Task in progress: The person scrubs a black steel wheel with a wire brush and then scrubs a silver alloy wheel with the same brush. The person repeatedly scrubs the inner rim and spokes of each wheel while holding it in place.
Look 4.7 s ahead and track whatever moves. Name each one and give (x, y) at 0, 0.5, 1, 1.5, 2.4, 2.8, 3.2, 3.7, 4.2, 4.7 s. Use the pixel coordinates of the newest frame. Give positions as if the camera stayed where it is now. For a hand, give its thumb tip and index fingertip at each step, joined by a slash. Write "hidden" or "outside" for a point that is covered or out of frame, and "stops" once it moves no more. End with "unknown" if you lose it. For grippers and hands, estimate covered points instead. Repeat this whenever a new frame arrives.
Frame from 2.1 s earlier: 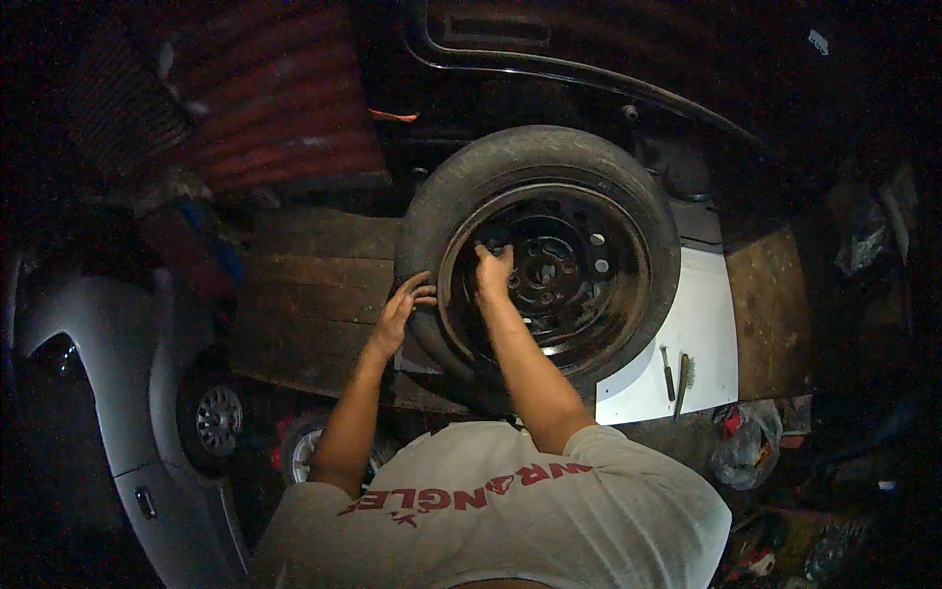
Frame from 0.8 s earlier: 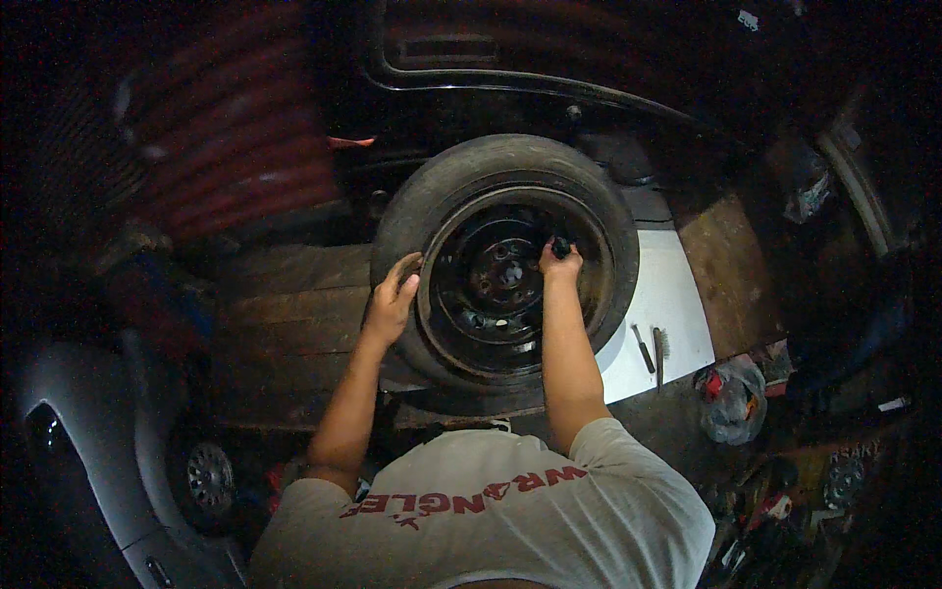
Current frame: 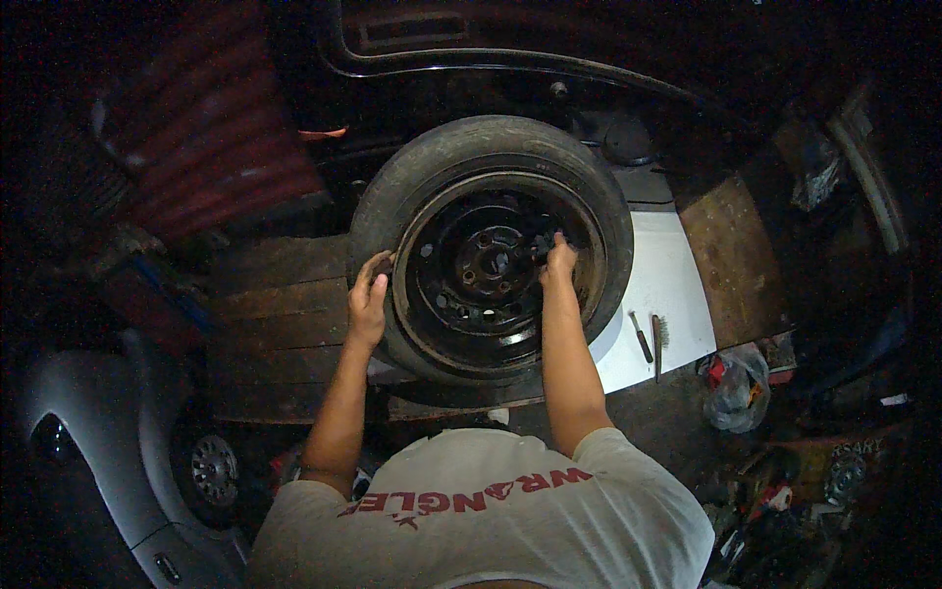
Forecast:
dark scouring pad: (542, 247) (518, 208) (537, 228) (546, 234) (539, 290) (548, 263) (550, 274) (509, 307) (567, 259) (560, 288)
left hand: (382, 275)/(386, 253) (392, 283)/(397, 260) (392, 293)/(394, 264) (395, 297)/(394, 266) (396, 292)/(395, 261) (416, 304)/(400, 265) (426, 312)/(408, 268) (425, 315)/(408, 271) (426, 313)/(411, 266) (421, 310)/(419, 275)
right hand: (552, 229)/(550, 228) (514, 232)/(508, 225) (545, 253)/(529, 231) (544, 263)/(538, 244) (543, 304)/(539, 293) (544, 279)/(546, 269) (547, 292)/(545, 282) (505, 326)/(500, 310) (566, 273)/(567, 270) (557, 306)/(558, 298)

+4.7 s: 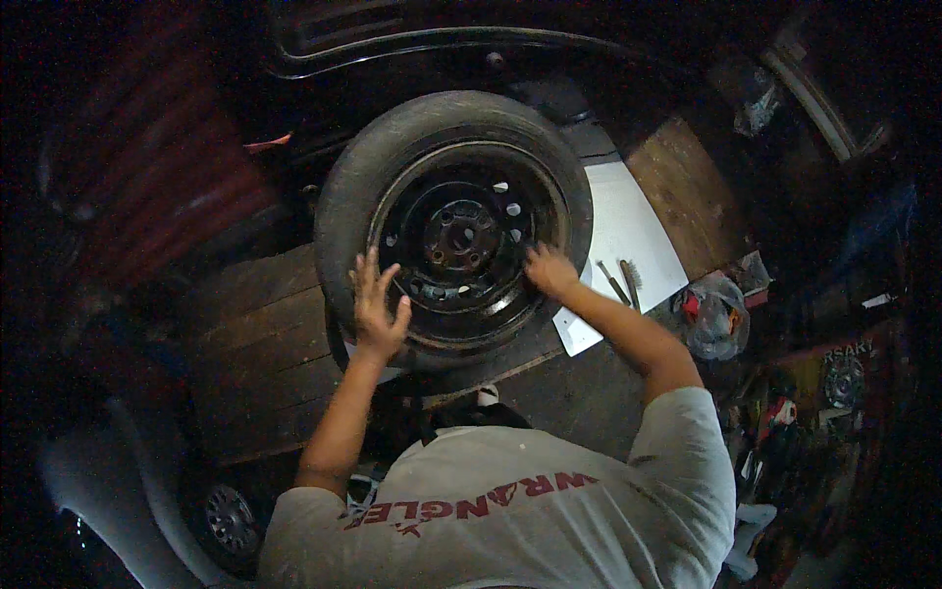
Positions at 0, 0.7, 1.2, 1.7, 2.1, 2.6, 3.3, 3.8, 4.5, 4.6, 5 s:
dark scouring pad: (530, 253) (522, 209) (534, 228) (540, 282) (549, 280) (533, 235) (503, 181) (477, 172) (442, 182) (455, 173) (477, 181)
left hand: (404, 297)/(395, 263) (412, 292)/(393, 255) (410, 286)/(387, 244) unknown
right hand: (531, 272)/(530, 263) (528, 227)/(522, 212) (535, 249)/(536, 245) (551, 302)/(541, 289) (553, 299)/(542, 284) (552, 225)/(545, 220) (520, 177)/(512, 166) (481, 165)/(480, 166) (432, 177)/(439, 176) (455, 164)/(458, 167) (472, 177)/(479, 175)

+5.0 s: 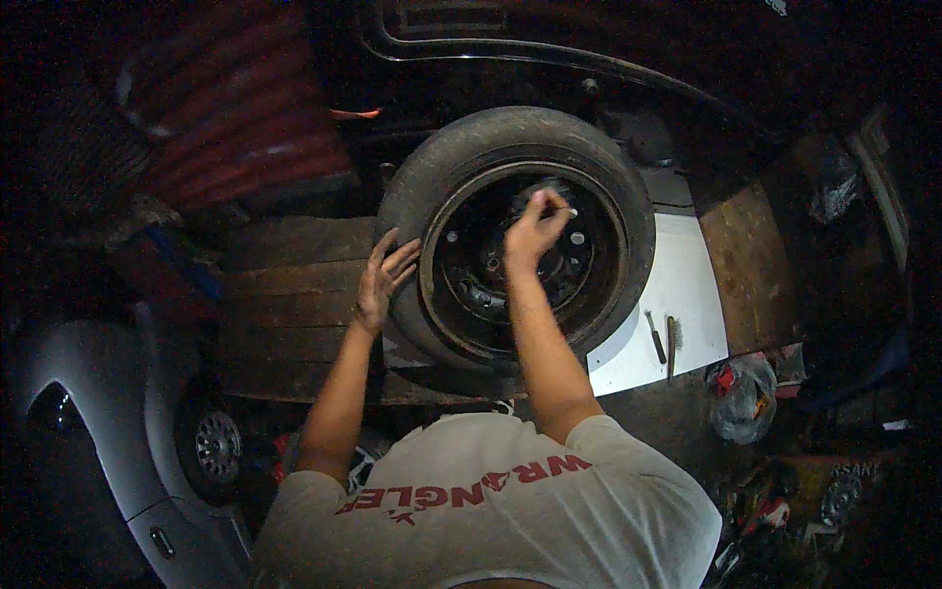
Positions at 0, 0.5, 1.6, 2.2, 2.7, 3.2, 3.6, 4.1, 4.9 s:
dark scouring pad: (542, 197) (501, 169) (440, 238) (426, 276) (508, 346) (593, 312) (591, 312) (615, 270) (585, 328)
left hand: (368, 262)/(392, 228) (320, 253)/(350, 227) (310, 279)/(334, 262) (321, 281)/(346, 266) (362, 296)/(377, 280) (404, 288)/(400, 258) (418, 278)/(406, 246) (414, 271)/(402, 239) (425, 278)/(415, 244)
right hand: (537, 192)/(545, 192) (486, 179)/(492, 176) (436, 244)/(445, 234) (429, 290)/(436, 275) (500, 354)/(505, 340) (592, 321)/(592, 304) (588, 322)/(589, 304) (611, 284)/(615, 267) (579, 338)/(586, 319)

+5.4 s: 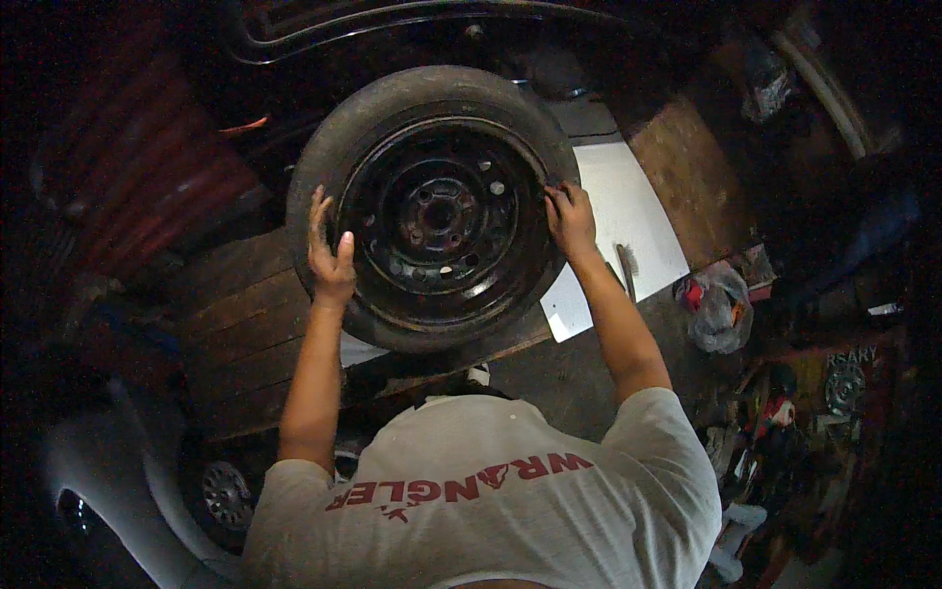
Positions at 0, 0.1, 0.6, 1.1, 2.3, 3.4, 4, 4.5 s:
dark scouring pad: (553, 191) (552, 193) (529, 156) (482, 128) (541, 178) (502, 212) (502, 215) (511, 220)
left hand: (346, 233)/(329, 198) (354, 235)/(336, 200) (362, 242)/(339, 201) (349, 257)/(329, 204) (353, 248)/(330, 205) (380, 286)/(357, 254) stops
right hand: (548, 202)/(549, 184) (549, 212)/(549, 192) (533, 172)/(526, 147) (488, 155)/(470, 129) (535, 189)/(530, 170) (508, 234)/(503, 224) (506, 228)/(507, 221) (513, 232)/(519, 222)

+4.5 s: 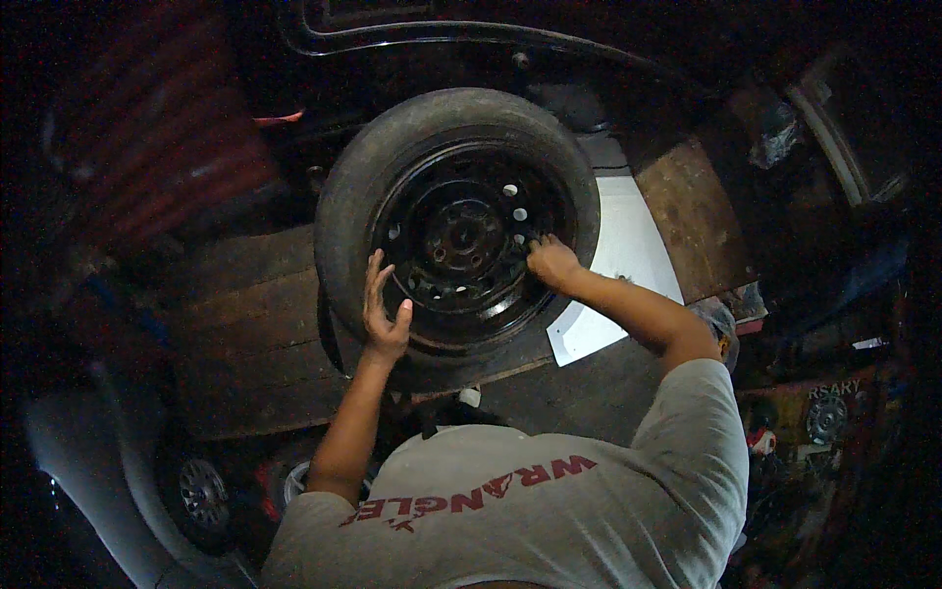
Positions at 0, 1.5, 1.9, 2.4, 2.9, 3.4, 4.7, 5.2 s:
dark scouring pad: (533, 246) (527, 246) (506, 262) (478, 285) (496, 279) (471, 293) (466, 299) (551, 314)
left hand: (412, 298)/(396, 263) (404, 301)/(393, 266) (407, 297)/(392, 263) (402, 288)/(386, 257) (400, 301)/(378, 272) (386, 309)/(365, 275) (388, 320)/(373, 282) (467, 319)/(468, 282)
right hand: (534, 259)/(539, 249) (516, 271)/(517, 255) (487, 283)/(495, 264) (481, 298)/(477, 287) (482, 300)/(484, 283) (460, 304)/(453, 291) (461, 307)/(457, 298) (568, 297)/(552, 283)

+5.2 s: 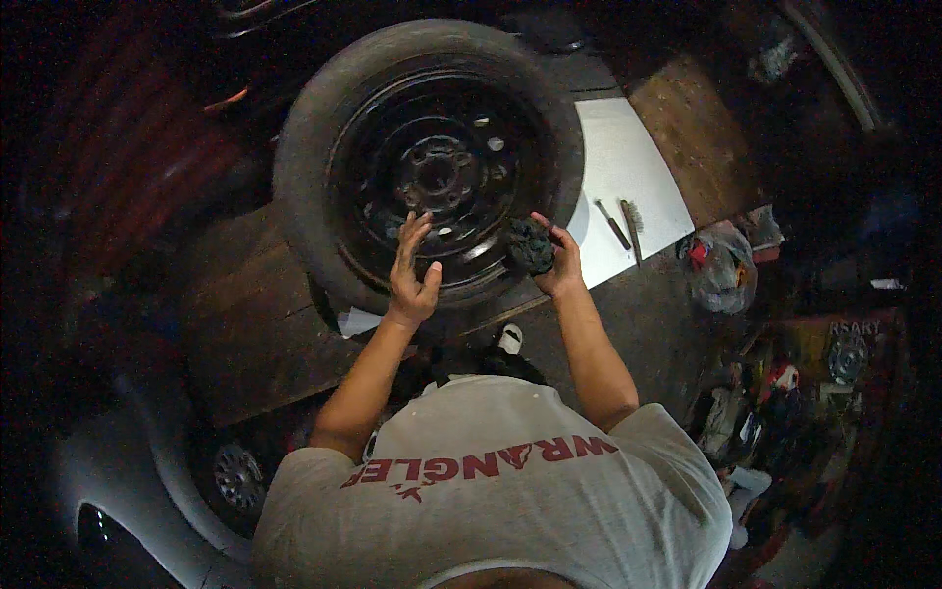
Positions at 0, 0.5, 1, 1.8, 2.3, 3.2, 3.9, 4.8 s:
dark scouring pad: (531, 246) (617, 244) (618, 231) (620, 221) stops
left hand: (436, 262)/(428, 224) (565, 244)/(567, 216) (582, 237)/(577, 221) (580, 236)/(575, 221) (555, 262)/(549, 243) (373, 242)/(362, 224) (346, 216)/(326, 197) (371, 162)/(374, 167)
right hand: (550, 226)/(532, 213) (622, 230)/(609, 222) (624, 220)/(614, 210) (614, 227)/(620, 214) (582, 218)/(586, 198) (511, 195)/(514, 173) (532, 174)/(540, 156) (483, 121)/(474, 125)

